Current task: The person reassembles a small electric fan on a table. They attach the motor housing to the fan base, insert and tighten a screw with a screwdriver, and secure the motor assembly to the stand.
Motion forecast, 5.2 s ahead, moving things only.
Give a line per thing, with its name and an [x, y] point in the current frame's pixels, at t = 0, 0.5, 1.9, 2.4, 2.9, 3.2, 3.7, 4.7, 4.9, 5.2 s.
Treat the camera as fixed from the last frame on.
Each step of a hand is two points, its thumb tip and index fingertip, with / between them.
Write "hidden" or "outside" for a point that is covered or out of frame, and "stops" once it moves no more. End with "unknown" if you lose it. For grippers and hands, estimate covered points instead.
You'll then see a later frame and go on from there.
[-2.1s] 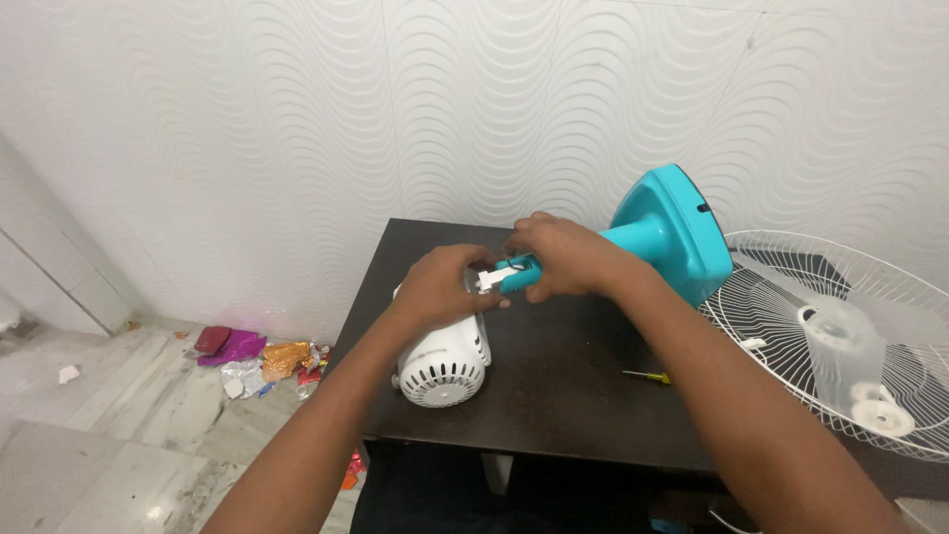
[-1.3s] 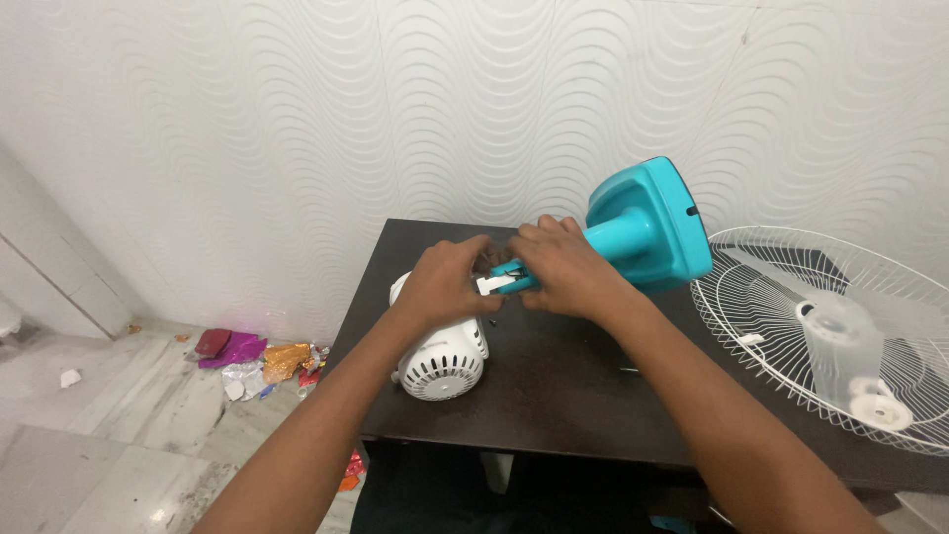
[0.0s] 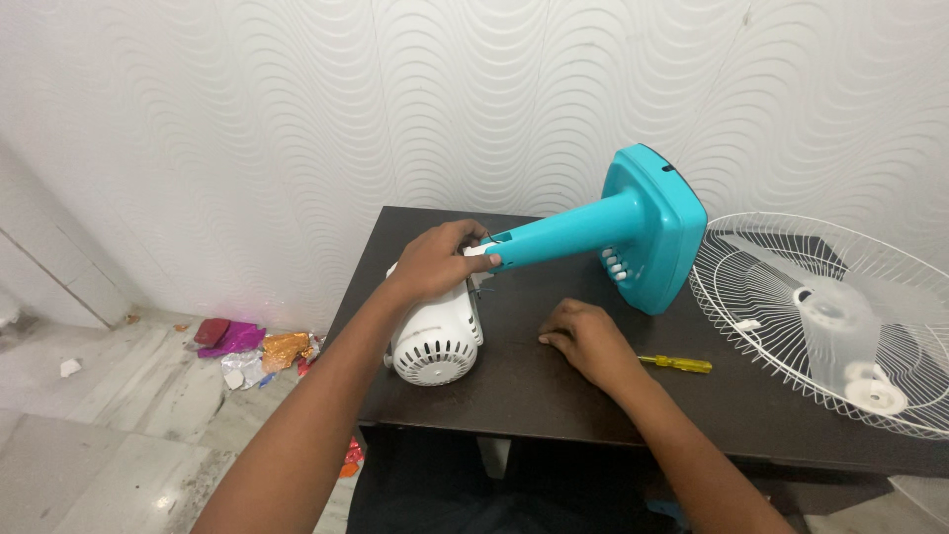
small metal screw: hidden [525, 331] [500, 263] hidden hidden hidden hidden hidden hidden hidden
right hand: [544, 342]/[546, 335] [528, 342]/[522, 327] [502, 280]/[505, 266] [501, 277]/[508, 269] [503, 278]/[503, 263] stops

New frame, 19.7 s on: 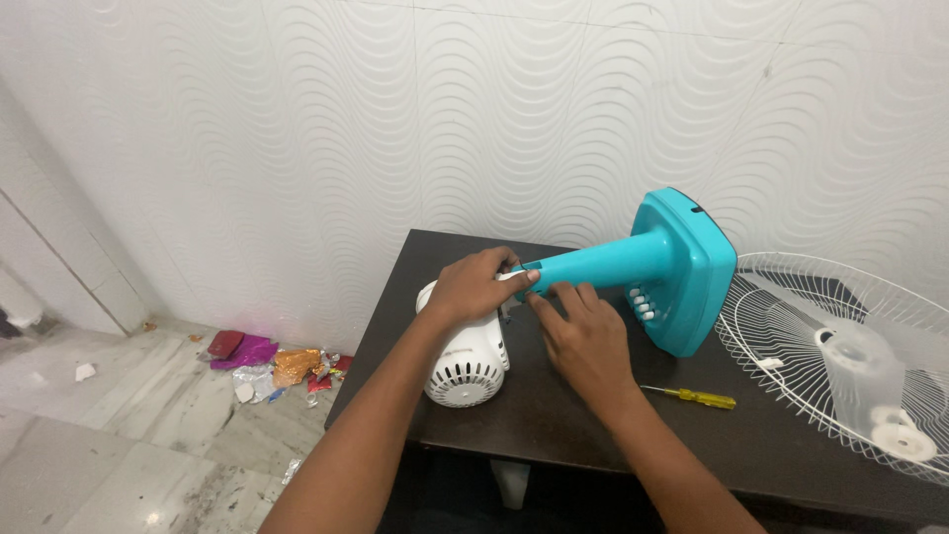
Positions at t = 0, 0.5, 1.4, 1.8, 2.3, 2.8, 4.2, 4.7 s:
teal fan stand with base: [651, 257] [651, 257] [658, 261] [664, 265] [663, 314] stops
yellow-handled screwdriver: [692, 395] [692, 395] [692, 395] [692, 395] [692, 395] hidden [557, 272] [546, 279]
left hand: [537, 278]/[512, 268] [536, 274]/[512, 269] [537, 289]/[513, 271] [536, 318]/[514, 283] [533, 355]/[535, 293] [539, 354]/[531, 312] [536, 353]/[526, 311] [537, 353]/[524, 310]
right hand: [544, 317]/[531, 293] [538, 320]/[533, 292] [572, 305]/[573, 245] [579, 304]/[571, 267] [590, 323]/[581, 307] [630, 380]/[638, 369] [564, 264]/[563, 231] [547, 274]/[549, 245]

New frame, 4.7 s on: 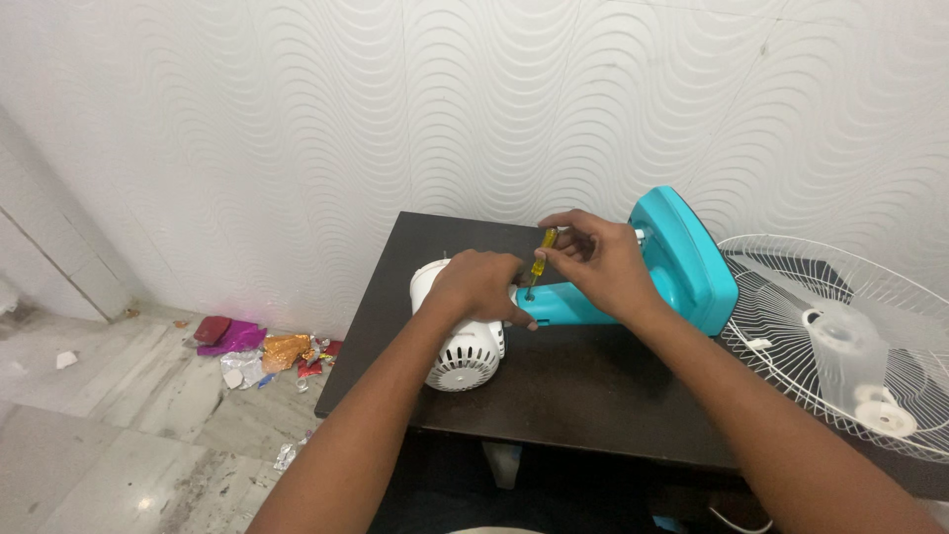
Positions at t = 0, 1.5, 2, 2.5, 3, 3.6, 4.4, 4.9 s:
left hand: [529, 334]/[515, 292] [552, 276]/[550, 262] [551, 274]/[550, 260] [546, 282]/[549, 263] [553, 294]/[549, 273] [559, 291]/[548, 266] [552, 283]/[557, 266] [551, 273]/[561, 240]
right hand: [540, 254]/[541, 225] [545, 249]/[547, 236] [542, 249]/[537, 239] [526, 253]/[547, 231] [530, 252]/[569, 257] [550, 251]/[563, 243] [532, 245]/[566, 242] [559, 246]/[556, 238]

